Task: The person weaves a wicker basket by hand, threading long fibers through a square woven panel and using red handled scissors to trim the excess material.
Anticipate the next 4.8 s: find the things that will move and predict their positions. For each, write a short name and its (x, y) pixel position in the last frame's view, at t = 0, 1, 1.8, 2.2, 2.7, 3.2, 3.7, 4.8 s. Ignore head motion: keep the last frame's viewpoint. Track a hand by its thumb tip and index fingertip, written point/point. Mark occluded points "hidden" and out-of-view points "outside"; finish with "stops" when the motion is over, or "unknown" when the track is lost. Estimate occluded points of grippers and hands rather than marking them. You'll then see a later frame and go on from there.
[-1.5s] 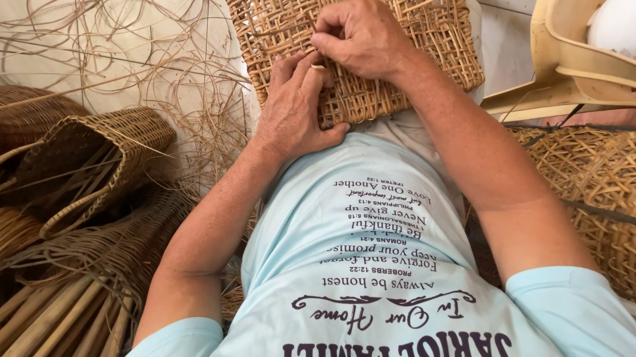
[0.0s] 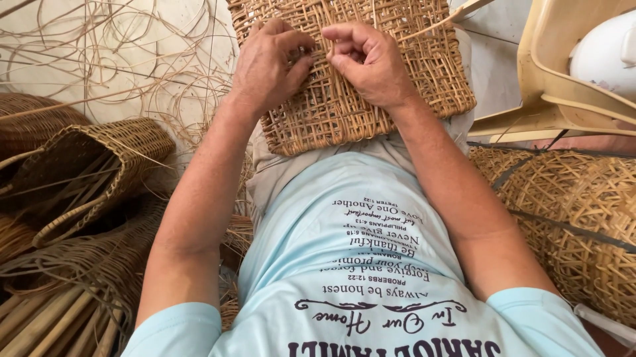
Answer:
thin rattan weaving strand: (327, 54) (321, 54) (318, 56) (317, 58) (319, 60) (318, 63) (315, 59) (321, 53)
left hand: (314, 59)/(311, 44) (313, 45)/(307, 49) (312, 54)/(306, 58) (315, 55)/(311, 52) (314, 54)/(314, 54) (309, 62)/(313, 57) (315, 56)/(316, 50) (311, 59)/(317, 47)
right hand: (330, 54)/(322, 33) (329, 55)/(326, 55) (321, 56)/(318, 56) (322, 55)/(314, 64) (321, 59)/(318, 69) (326, 59)/(319, 68) (320, 56)/(317, 64) (327, 53)/(334, 54)

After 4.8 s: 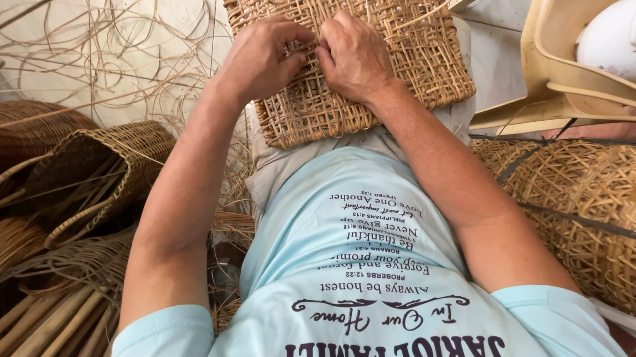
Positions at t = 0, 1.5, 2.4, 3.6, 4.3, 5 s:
square woven wicker panel: (347, 47) (347, 50) (344, 50) (357, 66) (350, 57) (347, 58)
thin rattan weaving strand: (316, 48) (338, 74) (353, 134) (369, 95) (369, 98) (363, 138)
left hand: (306, 54)/(312, 42) (349, 139)/(322, 129) (350, 141)/(323, 127) (352, 137)/(322, 118) (351, 135)/(322, 120) (345, 136)/(322, 119)
right hand: (323, 48)/(330, 48) (340, 64)/(338, 60) (369, 145)/(369, 139) (383, 96)/(366, 68) (373, 83)/(369, 62) (362, 123)/(359, 119)

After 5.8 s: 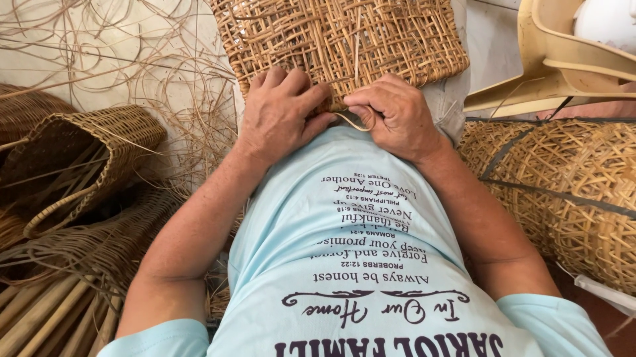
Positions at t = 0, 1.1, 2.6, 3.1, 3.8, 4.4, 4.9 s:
square woven wicker panel: (338, 33) (336, 34) (336, 25) (333, 20) (329, 20) (326, 13) (328, 18)
thin rattan weaving strand: (358, 126) (354, 131) (337, 116) (363, 139) (359, 134) (369, 96) (355, 123)
right hand: (349, 105)/(346, 105) (347, 107)/(338, 106) (340, 110)/(335, 114) (338, 117)/(332, 107) (349, 102)/(336, 86) (376, 81)/(371, 62) (356, 108)/(348, 102)

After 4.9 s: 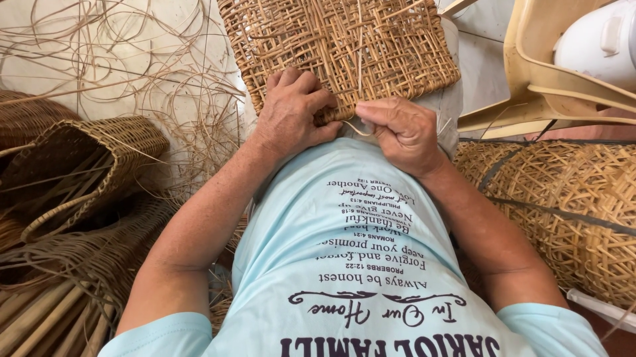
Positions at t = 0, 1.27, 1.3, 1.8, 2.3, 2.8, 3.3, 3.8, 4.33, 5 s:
thin rattan weaving strand: (360, 131) (339, 127) (340, 127) (335, 123) (335, 123) (332, 118) (358, 143) stops
right hand: (361, 117)/(354, 112) (355, 127)/(337, 135) (355, 127)/(336, 135) (344, 121)/(335, 133) (340, 119)/(336, 133) (339, 116)/(332, 126) (348, 123)/(340, 116) (349, 125)/(352, 119) (340, 124)/(341, 117) (342, 123)/(341, 119)

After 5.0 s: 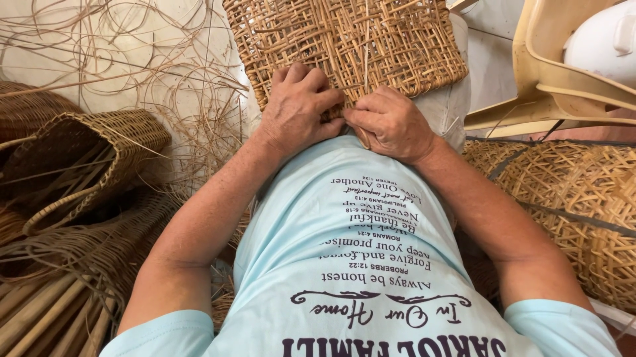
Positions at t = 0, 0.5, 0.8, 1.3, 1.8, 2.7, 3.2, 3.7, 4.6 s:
thin rattan weaving strand: (364, 138) (362, 138) (360, 136) (363, 136) (363, 131) (358, 132) (361, 122) (339, 52) (336, 45)
left hand: (346, 117)/(341, 100) (346, 119)/(340, 99) (345, 118)/(337, 96) (345, 120)/(337, 97) (349, 125)/(339, 95) (348, 119)/(346, 90) (347, 125)/(334, 90) (344, 126)/(333, 104) (332, 106)/(316, 93)
right hand: (346, 118)/(344, 114) (344, 115)/(342, 111) (342, 109)/(340, 111) (345, 117)/(344, 114) (360, 115)/(350, 102) (348, 103)/(348, 105) (343, 70)/(345, 76) outside/(368, 24) (323, 51)/(354, 61)

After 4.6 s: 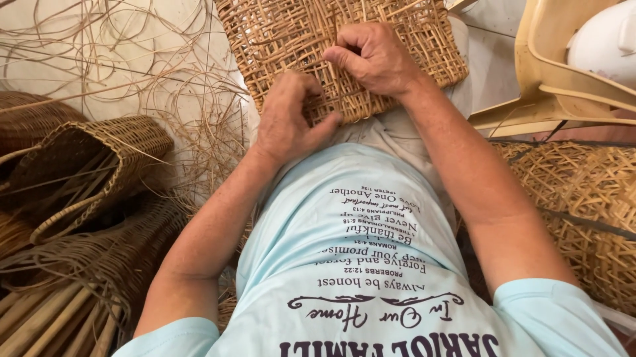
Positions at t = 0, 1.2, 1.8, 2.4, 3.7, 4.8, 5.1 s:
thin rattan weaving strand: (336, 48) (328, 67) (347, 90) (336, 85) (333, 93) (340, 104) (338, 103)
left hand: (332, 108)/(316, 96) (339, 126)/(324, 89) (336, 116)/(332, 100) (318, 107)/(312, 93) (326, 105)/(318, 83) (326, 103)/(324, 82) (328, 97)/(321, 83)
right hand: (322, 53)/(354, 63) (329, 51)/(316, 45) (351, 76)/(347, 68) (336, 85)/(336, 85) (335, 95)/(332, 93) (342, 96)/(339, 99) (342, 98)/(339, 101)

